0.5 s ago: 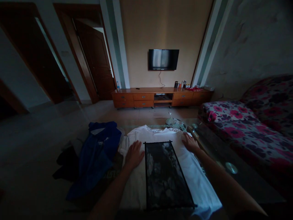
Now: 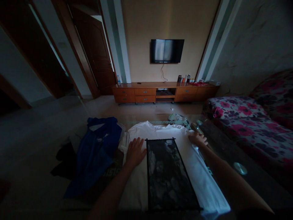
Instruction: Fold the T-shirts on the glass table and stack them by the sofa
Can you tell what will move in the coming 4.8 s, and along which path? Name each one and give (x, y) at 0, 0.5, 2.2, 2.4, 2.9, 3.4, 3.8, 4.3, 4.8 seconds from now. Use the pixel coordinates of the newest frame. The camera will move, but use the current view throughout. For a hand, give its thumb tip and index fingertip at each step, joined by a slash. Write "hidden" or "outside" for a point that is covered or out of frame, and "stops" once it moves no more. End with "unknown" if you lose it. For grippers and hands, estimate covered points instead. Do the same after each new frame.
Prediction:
white T-shirt with black print: (169, 172) (170, 171) (165, 163) (165, 163) (166, 164) (167, 168) (170, 171) stops
left hand: (145, 150)/(143, 140) (145, 150)/(143, 140) (145, 151)/(143, 141) (145, 151)/(143, 140) (145, 151)/(143, 140) (144, 151)/(142, 141) (138, 145)/(138, 136) (127, 144)/(123, 141) (129, 142)/(127, 141)
right hand: (190, 135)/(194, 133) (196, 132)/(202, 130) (170, 120)/(172, 120) (168, 120)/(170, 118) (169, 127)/(170, 124) (172, 138)/(175, 132) (185, 142)/(190, 136) (187, 143)/(193, 137) (187, 142)/(193, 137)

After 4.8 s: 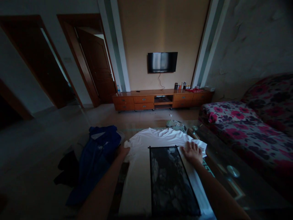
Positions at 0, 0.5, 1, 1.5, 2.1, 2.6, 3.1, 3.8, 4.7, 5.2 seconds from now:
left hand: (128, 149)/(126, 148) (139, 143)/(141, 138) (146, 165)/(145, 148) (132, 166)/(135, 151) (135, 160)/(138, 149) (143, 164)/(144, 153) stops
right hand: (183, 147)/(189, 142) (183, 147)/(189, 143) (183, 147)/(189, 142) (184, 147)/(190, 142) (183, 147)/(189, 142) (184, 145)/(189, 142) (198, 148)/(206, 148) (181, 152)/(177, 148) (174, 146)/(175, 148) (194, 160)/(192, 154)

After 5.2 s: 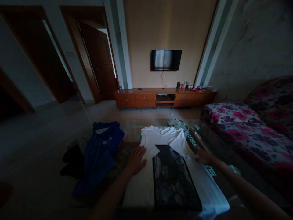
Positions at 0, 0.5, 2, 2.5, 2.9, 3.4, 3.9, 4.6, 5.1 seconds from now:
white T-shirt with black print: (173, 173) (171, 173) (161, 167) (161, 167) (161, 168) (161, 168) (162, 174) (160, 164) (160, 163)
left hand: (145, 160)/(147, 149) (145, 160)/(146, 149) (139, 135)/(142, 130) (142, 135)/(143, 130) (143, 136)/(143, 130) (142, 134)/(143, 134) (142, 154)/(139, 145) (142, 140)/(140, 133) (131, 149)/(135, 142)
right hand: (195, 158)/(193, 152) (191, 148)/(190, 146) (176, 129)/(178, 131) (167, 133)/(167, 129) (166, 133)/(168, 128) (168, 131)/(170, 129) (172, 150)/(171, 142) (167, 137)/(167, 132) unknown

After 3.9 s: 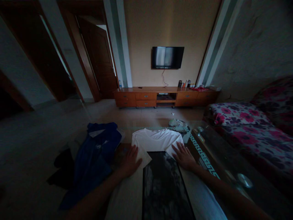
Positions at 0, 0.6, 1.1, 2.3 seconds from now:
white T-shirt with black print: (163, 182) (161, 170) (161, 169) (162, 186)
left hand: (141, 159)/(138, 148) (141, 142)/(139, 135) (129, 153)/(133, 146) outside
right hand: (174, 155)/(173, 146) (168, 140)/(169, 134) unknown

